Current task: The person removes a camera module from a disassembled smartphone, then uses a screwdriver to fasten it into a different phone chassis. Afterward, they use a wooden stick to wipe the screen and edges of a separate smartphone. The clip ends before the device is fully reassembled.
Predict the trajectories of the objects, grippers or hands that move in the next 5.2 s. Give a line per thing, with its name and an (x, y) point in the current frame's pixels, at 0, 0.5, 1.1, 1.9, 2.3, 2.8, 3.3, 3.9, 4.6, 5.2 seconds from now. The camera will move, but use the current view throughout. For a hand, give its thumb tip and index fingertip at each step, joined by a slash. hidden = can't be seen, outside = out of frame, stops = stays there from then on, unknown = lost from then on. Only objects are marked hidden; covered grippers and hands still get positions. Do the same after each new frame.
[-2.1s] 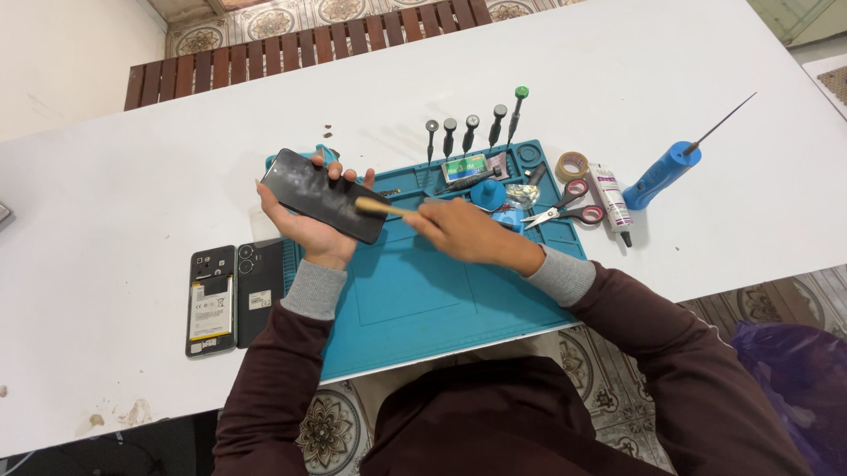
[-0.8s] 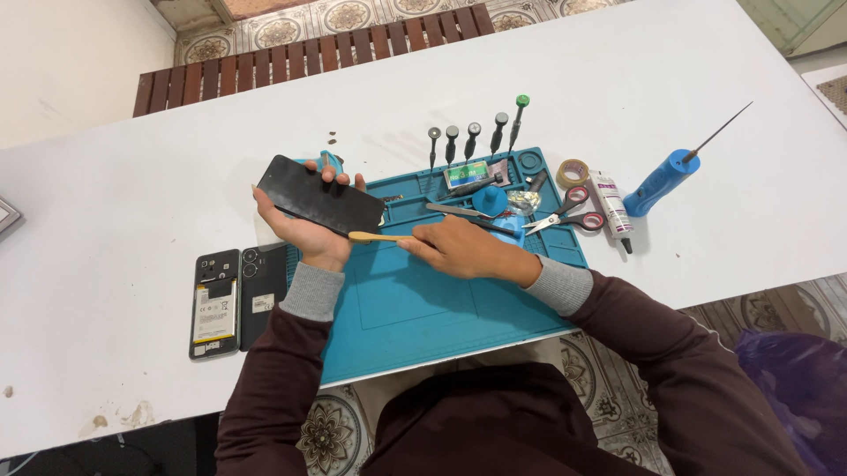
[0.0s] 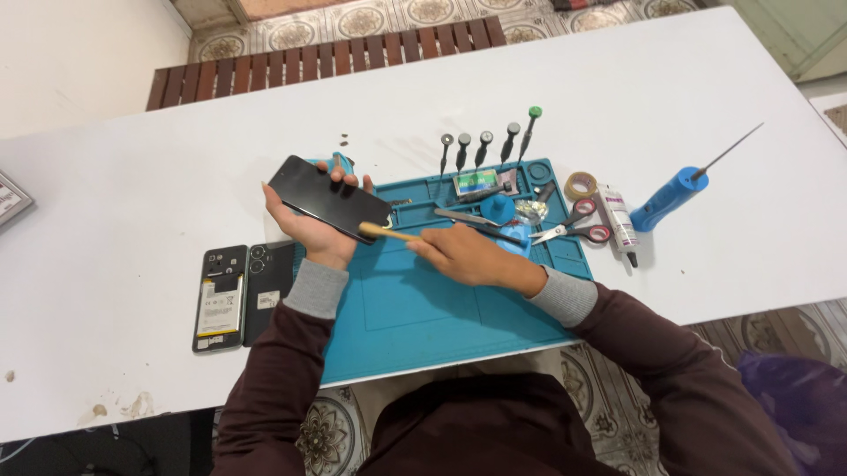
black smartphone with dark screen: (331, 200) (329, 199) (331, 200) (368, 209) (386, 225) (390, 228) (374, 211) (328, 198) (382, 223) (401, 234)
wooden-handled brush: (400, 235) (404, 228) (407, 222) (413, 204) (420, 189) (428, 183) (419, 196) (413, 215) (403, 234) (425, 186)
left hand: (262, 185)/(320, 171) (262, 188)/(321, 174) (259, 187)/(323, 170) (294, 186)/(365, 148) (322, 185)/(403, 163) (350, 184)/(417, 177) (322, 174)/(377, 155) (263, 181)/(316, 157) (319, 193)/(390, 177) (363, 202)/(420, 200)
right hand: (413, 246)/(429, 255) (415, 241)/(433, 251) (417, 232)/(438, 248) (426, 215)/(445, 234) (432, 202)/(444, 221) (439, 195)/(452, 215) (432, 209)/(449, 228) (426, 227)/(446, 240) (417, 245)/(430, 249) (436, 200)/(450, 218)

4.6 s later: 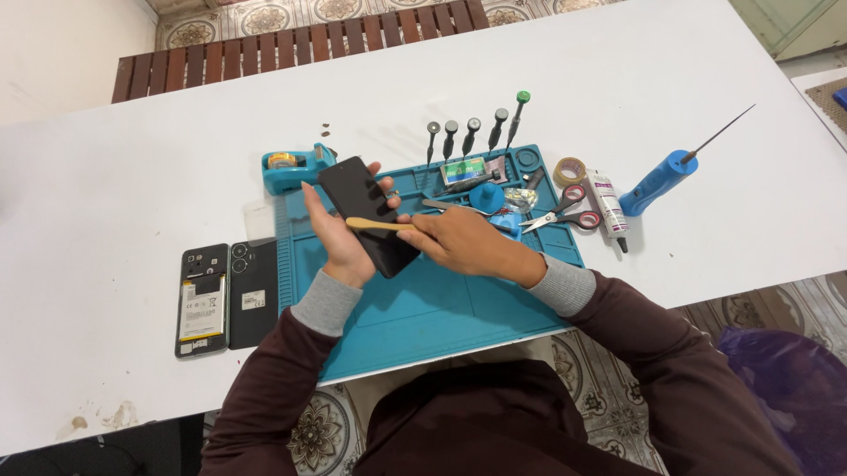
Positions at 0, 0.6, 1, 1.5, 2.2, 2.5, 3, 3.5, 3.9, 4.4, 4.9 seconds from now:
black smartphone with dark screen: (369, 216) (389, 227) (385, 223) (383, 220) (381, 218) (375, 216) (364, 210) (375, 212) (335, 197) (363, 208) (388, 220)
wooden-handled brush: (390, 226) (412, 176) (409, 179) (397, 200) (407, 184) (405, 198) (392, 219) (396, 210) (389, 225) (388, 229) (396, 206)
left hand: (302, 187)/(376, 168) (348, 195)/(407, 190) (328, 196)/(398, 193) (329, 195)/(388, 177) (326, 195)/(393, 187) (317, 192)/(377, 172) (298, 186)/(365, 162) (306, 186)/(375, 160) (259, 187)/(323, 149) (297, 180)/(361, 152) (335, 183)/(401, 167)
right hand: (405, 237)/(419, 240) (423, 190)/(438, 209) (420, 194)/(430, 215) (406, 215)/(427, 235) (418, 198)/(422, 218) (415, 209)/(424, 228) (405, 228)/(427, 242) (408, 219)/(431, 235) (403, 237)/(426, 247) (401, 238)/(424, 250) (413, 214)/(428, 232)

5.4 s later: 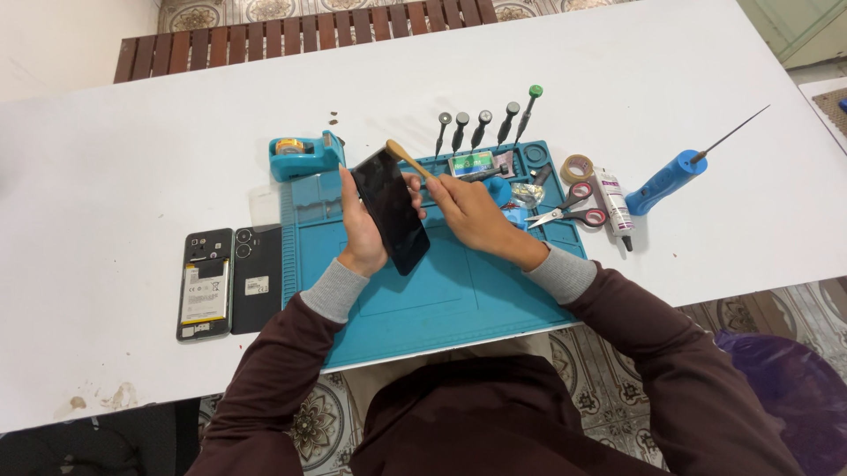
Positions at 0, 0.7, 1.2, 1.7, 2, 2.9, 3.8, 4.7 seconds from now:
wooden-handled brush: (418, 168) (396, 205) (415, 166) (405, 186) (391, 208) (407, 178) (394, 212) (406, 189)
left hand: (337, 168)/(409, 170) (335, 171)/(401, 166) (332, 173)/(401, 178) (327, 171)/(390, 167) (331, 172)/(395, 168) (326, 170)/(392, 166) (331, 180)/(398, 176) (341, 174)/(414, 180)
right hand: (430, 182)/(432, 201) (412, 217)/(425, 233) (428, 180)/(430, 201) (418, 198)/(422, 218) (406, 221)/(420, 234) (422, 191)/(430, 213) (408, 224)/(419, 237) (421, 197)/(416, 209)

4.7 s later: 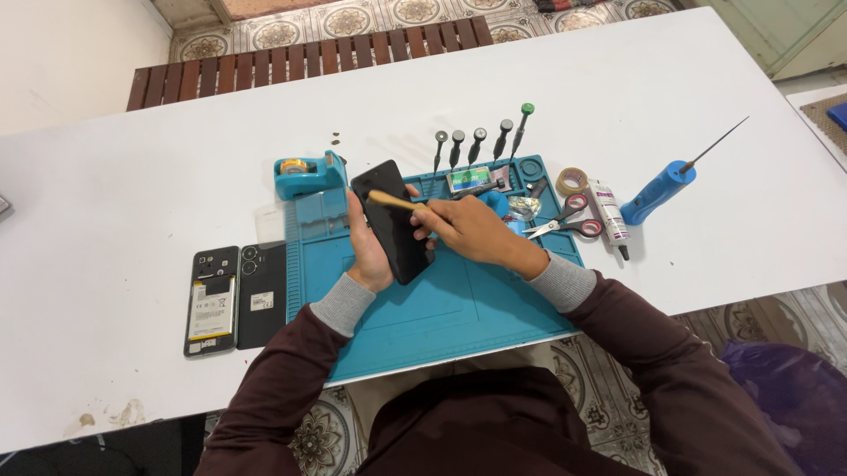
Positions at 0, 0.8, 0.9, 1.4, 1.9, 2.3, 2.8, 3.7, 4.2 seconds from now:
black smartphone with dark screen: (393, 222) (384, 216) (396, 223) (384, 217) (376, 211) (390, 219) (380, 215) (376, 211) (381, 215)
wooden-handled brush: (406, 205) (408, 201) (406, 201) (401, 213) (416, 190) (406, 204) (398, 219) (406, 206) (398, 222)
left hand: (344, 192)/(414, 196) (328, 188)/(401, 183) (343, 192)/(415, 190) (326, 189)/(399, 186) (321, 185)/(393, 178) (338, 186)/(408, 185) (327, 184)/(398, 184) (323, 184)/(393, 178) (327, 182)/(397, 186)
right hand: (421, 212)/(417, 224) (417, 213)/(419, 225) (417, 214)/(422, 230) (413, 222)/(424, 238) (425, 201)/(439, 222) (416, 215)/(416, 228) (411, 230)/(428, 243) (418, 214)/(414, 226) (412, 234)/(431, 245)

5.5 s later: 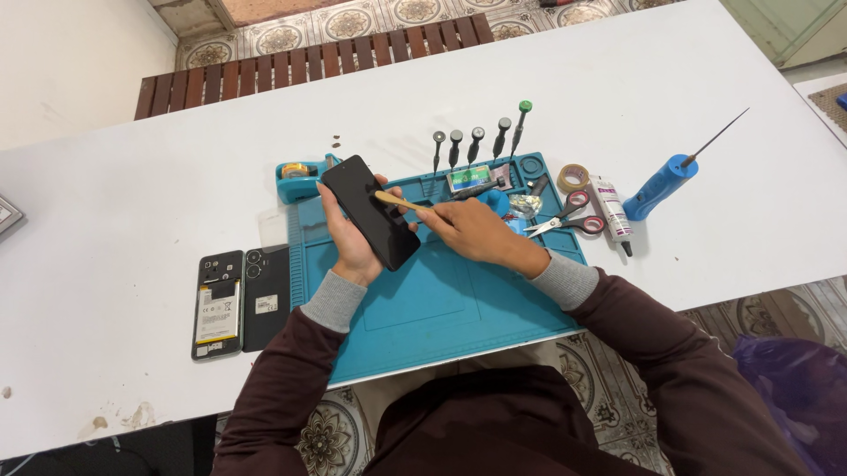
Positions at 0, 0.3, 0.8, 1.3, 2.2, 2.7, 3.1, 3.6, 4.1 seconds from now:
black smartphone with dark screen: (371, 212) (386, 219) (373, 214) (382, 216) (375, 215) (373, 215) (373, 215) (365, 211) (382, 219)
wooden-handled brush: (410, 205) (406, 208) (400, 225) (414, 193) (407, 208) (399, 231) (404, 216) (412, 202) (399, 229)
left hand: (317, 188)/(382, 185) (336, 187)/(401, 191) (312, 190)/(385, 185) (327, 187)/(402, 179) (321, 189)/(390, 178) (320, 187)/(388, 180) (317, 188)/(389, 178) (307, 188)/(375, 171) (328, 192)/(397, 183)
right hand: (421, 213)/(436, 233) (416, 219)/(428, 240) (413, 233)/(436, 249) (425, 203)/(419, 216) (416, 219)/(436, 238) (410, 240)/(439, 252) (415, 227)/(436, 240) (424, 212)/(439, 229) (411, 238)/(435, 253)

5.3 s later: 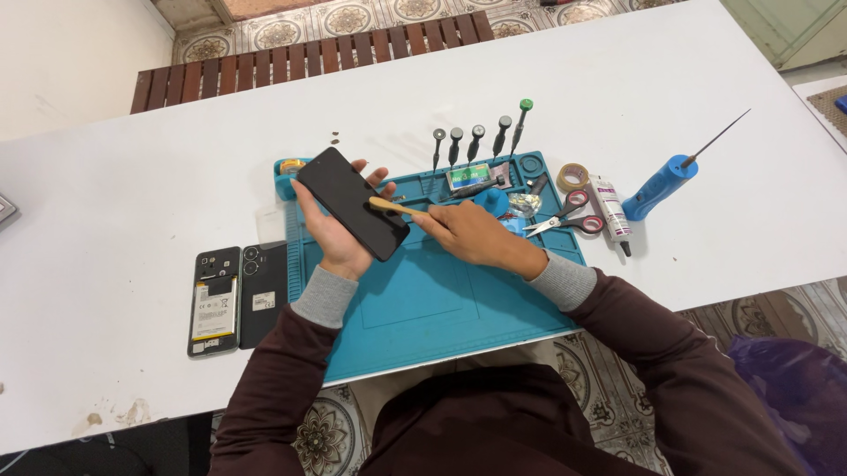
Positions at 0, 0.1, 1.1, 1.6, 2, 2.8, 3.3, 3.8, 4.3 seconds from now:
black smartphone with dark screen: (353, 204) (368, 210) (359, 205) (371, 211) (363, 207) (357, 203) (379, 215) (345, 202) (368, 210)
wooden-handled brush: (406, 210) (401, 215) (408, 200) (403, 211) (396, 233) (408, 203) (402, 216) stops
left hand: (295, 184)/(364, 166) (312, 183)/(382, 173) (297, 185)/(372, 161) (316, 184)/(387, 171) (306, 184)/(379, 167) (294, 183)/(368, 161) (327, 183)/(397, 178) (282, 187)/(351, 162) (310, 185)/(383, 169)
right hand: (419, 220)/(441, 237) (414, 226)/(434, 242) (421, 210)/(442, 230) (414, 222)/(435, 239) (409, 243)/(435, 255) (420, 210)/(445, 233) (413, 227)/(434, 242) stops

